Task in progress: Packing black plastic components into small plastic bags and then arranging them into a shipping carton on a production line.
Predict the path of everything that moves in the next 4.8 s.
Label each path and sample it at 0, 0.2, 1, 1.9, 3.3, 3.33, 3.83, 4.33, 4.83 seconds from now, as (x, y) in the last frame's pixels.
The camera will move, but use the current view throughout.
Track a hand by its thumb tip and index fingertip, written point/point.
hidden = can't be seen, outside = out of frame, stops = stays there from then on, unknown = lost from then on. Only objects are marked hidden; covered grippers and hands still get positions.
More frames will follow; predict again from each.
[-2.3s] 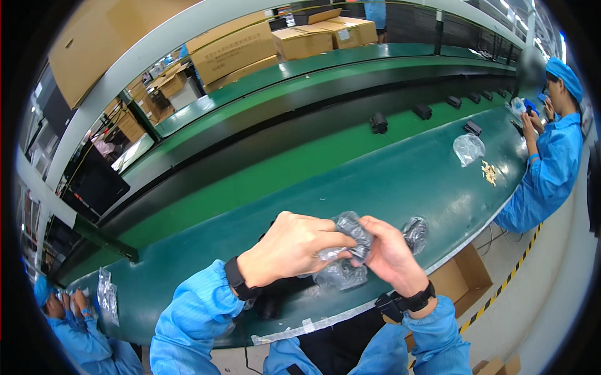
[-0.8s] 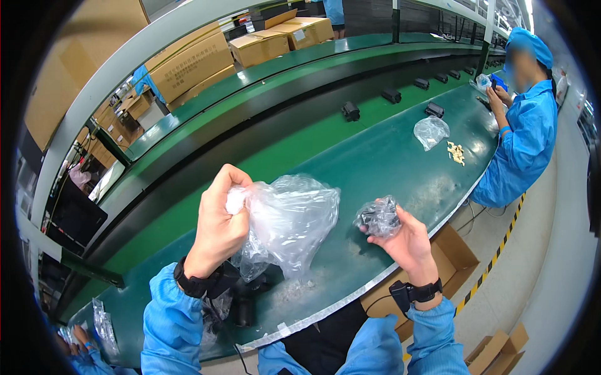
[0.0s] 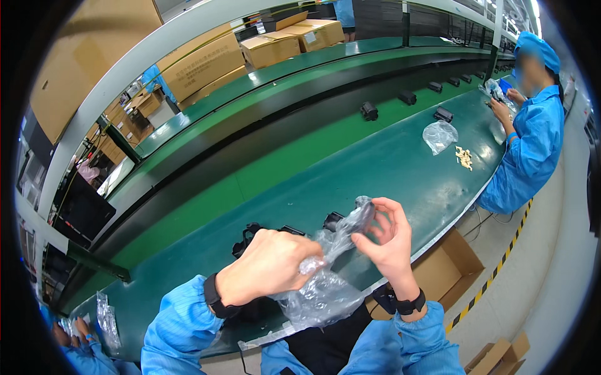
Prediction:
bunch of empty clear plastic bags: (315, 289) (311, 292) (302, 292) (266, 258) (155, 223) (150, 228) (135, 230) (129, 229) (140, 231)
black plastic component: (335, 222) (335, 222) (335, 222) (343, 164) (278, 141) stops
black plastic component: (362, 217) (358, 229) hidden (332, 262) stops
black plastic component: (292, 232) (292, 232) (292, 232) (292, 232) (292, 232) (292, 232) (299, 188) (282, 158) (261, 153)
left hand: (316, 267)/(315, 260) (319, 273)/(315, 257) (315, 262)/(306, 254) (250, 233)/(247, 229) (186, 217)/(187, 217) (181, 218)/(182, 217) (128, 224)/(135, 223) (115, 237)/(110, 228) (118, 241)/(108, 221)
right hand: (359, 234)/(373, 200) (362, 243)/(370, 210) (330, 293)/(311, 279) (349, 169)/(348, 159) (277, 319)/(283, 309) (286, 308)/(285, 301) (306, 192)/(306, 182) (281, 150)/(290, 143) (271, 219)/(268, 209)

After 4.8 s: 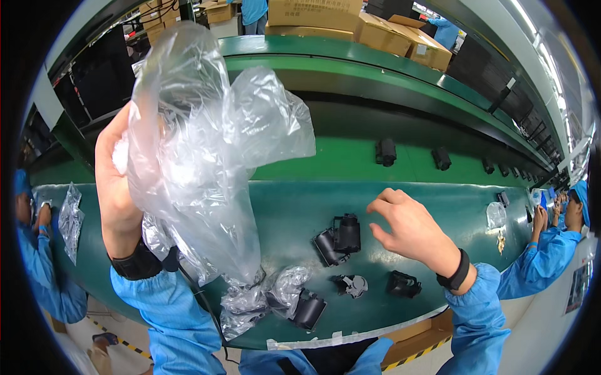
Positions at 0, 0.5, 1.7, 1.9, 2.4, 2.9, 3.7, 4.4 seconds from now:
bunch of empty clear plastic bags: (207, 155) (208, 161) (202, 142) (208, 144) (145, 140) (132, 158) (127, 179) (95, 179)
black plastic component: (347, 233) (353, 226) (324, 144) stops
black plastic component: (329, 247) (329, 247) (329, 247) (325, 242) (287, 150) (279, 148) (321, 142) (321, 142)
black plastic component: (352, 285) (352, 285) (352, 285) (352, 285) (352, 285) (352, 285) (363, 281) (248, 119)
left hand: (157, 154)/(151, 109) (126, 152)/(118, 112) (155, 142)/(149, 120) (161, 133)/(146, 140) (85, 164)/(82, 135) (99, 165)/(91, 140) (121, 208)/(112, 188) (70, 181)/(62, 165)
right hand: (378, 221)/(378, 209) (369, 249)/(367, 239) (331, 210)/(353, 213) (322, 253)/(342, 248) (276, 145)/(276, 149) (274, 141)/(281, 143) (366, 277)/(364, 261) (233, 136)/(227, 127)

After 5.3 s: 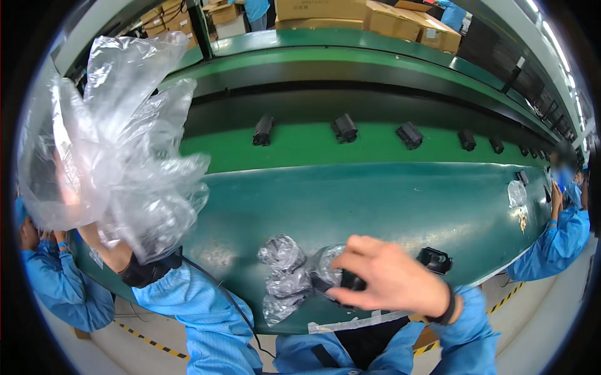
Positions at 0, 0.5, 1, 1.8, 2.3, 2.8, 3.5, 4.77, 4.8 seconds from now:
bunch of empty clear plastic bags: (127, 150) (333, 187) (367, 230) (346, 204) (324, 196) (293, 148) (368, 217) (350, 212) (352, 207)
black plastic component: (331, 268) (378, 203) (385, 208) hidden hidden (322, 224) stops
black plastic component: (287, 281) (287, 281) (287, 281) (287, 281) (287, 281) (325, 269) (370, 232) hidden hidden
black plastic component: (282, 306) (282, 306) (282, 306) (282, 306) (282, 306) (282, 306) (282, 306) (327, 282) (334, 284)
left hand: (140, 181)/(131, 158) (296, 171)/(300, 170) (369, 216)/(372, 205) (346, 174)/(340, 170) (322, 157)/(320, 158) (282, 143)/(285, 123) (363, 211)/(363, 193) (352, 186)/(353, 179) (357, 182)/(355, 176)
right hand: (336, 287)/(342, 267) (401, 197)/(392, 196) (393, 189)/(386, 192) (388, 191)/(386, 211) (355, 273)/(361, 273) (347, 261)/(349, 260) (395, 198)/(391, 205) (344, 283)/(348, 279) (358, 273)/(362, 269)

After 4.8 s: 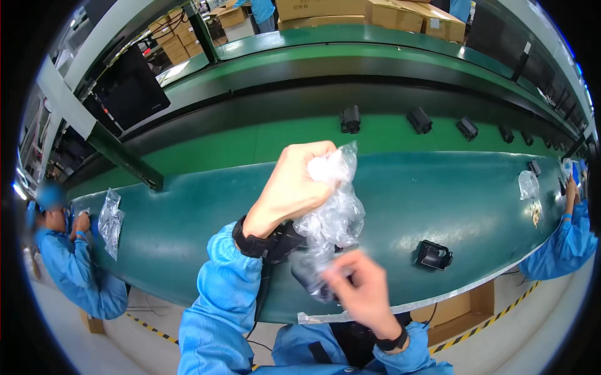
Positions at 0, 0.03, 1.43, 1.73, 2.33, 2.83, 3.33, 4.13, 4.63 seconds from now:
bunch of empty clear plastic bags: (331, 202) (331, 196) (325, 202) (274, 181) (261, 158) (186, 169) (297, 189) (313, 187) (307, 185)
black plastic component: (315, 272) (320, 274) (377, 192) (395, 181) stops
black plastic component: (273, 243) (273, 243) (273, 243) (273, 243) (273, 243) (297, 227) (348, 168) (345, 172) (336, 175)
left hand: (332, 176)/(333, 170) (336, 171)/(333, 166) (334, 176)/(342, 163) (270, 145)/(269, 135) (250, 152)/(252, 126) (153, 128)/(161, 131) (329, 180)/(332, 147) (334, 184)/(331, 158) (306, 169)/(317, 158)
right hand: (329, 273)/(334, 269) (343, 263)/(347, 259) (390, 191)/(391, 188) (414, 175)/(412, 168) (332, 167)/(327, 155) (304, 220)/(308, 224) (363, 145)/(352, 149) (360, 153)/(351, 153) (354, 156)/(345, 160)

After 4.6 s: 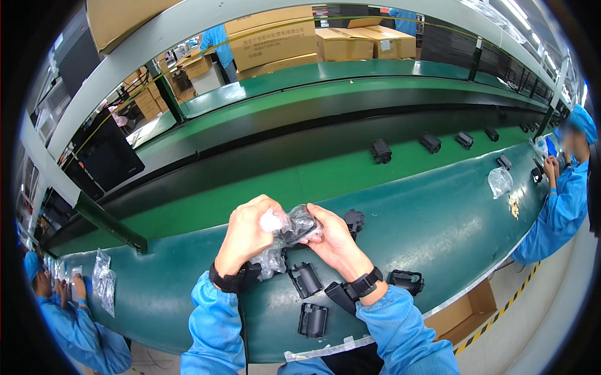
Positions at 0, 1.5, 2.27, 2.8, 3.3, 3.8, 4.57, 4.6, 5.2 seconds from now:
bunch of empty clear plastic bags: (272, 239) (278, 237) (250, 214) (188, 204) (166, 212) (148, 219) (119, 237) (124, 236) (113, 233)
black plastic component: (271, 265) (271, 265) (271, 265) (271, 265) (271, 265) (271, 265) (271, 265) (271, 265) (213, 213)
black plastic component: (354, 221) (354, 221) (344, 171) (312, 164) (382, 156) stops
black plastic component: (300, 224) (297, 239) (297, 239) (297, 239) (284, 241) (254, 166) (253, 169) (296, 161) (296, 161)
left hand: (270, 224)/(278, 214) (266, 215)/(278, 203) (211, 174)/(216, 182) (126, 181)/(140, 201) unknown
right hand: (313, 204)/(304, 210) (346, 209)/(366, 208) (352, 168)/(352, 160) (318, 171)/(318, 156) (295, 248)/(290, 236) (251, 155)/(256, 171) (250, 182)/(261, 179) (247, 195)/(255, 189) (207, 215)/(215, 214)

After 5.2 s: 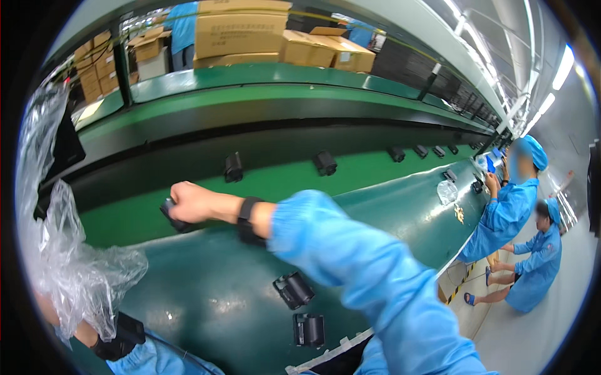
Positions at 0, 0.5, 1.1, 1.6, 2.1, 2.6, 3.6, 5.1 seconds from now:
bunch of empty clear plastic bags: (75, 253) (109, 207) (271, 282) (213, 307) (233, 331) outside outside (256, 359)
black plastic component: (177, 214) (193, 184) (204, 203) stops
left hand: (60, 145)/(66, 103) (37, 206)/(51, 203) (174, 208)/(185, 253) (150, 264)/(170, 287) (255, 344)/(231, 318) outside outside (233, 354)/(223, 325)
right hand: (171, 215)/(179, 215) (170, 179)/(184, 177) (344, 217)/(333, 147) (414, 256)/(428, 248) (364, 314)/(361, 312) (335, 374)/outside outside (280, 373)/(269, 354)

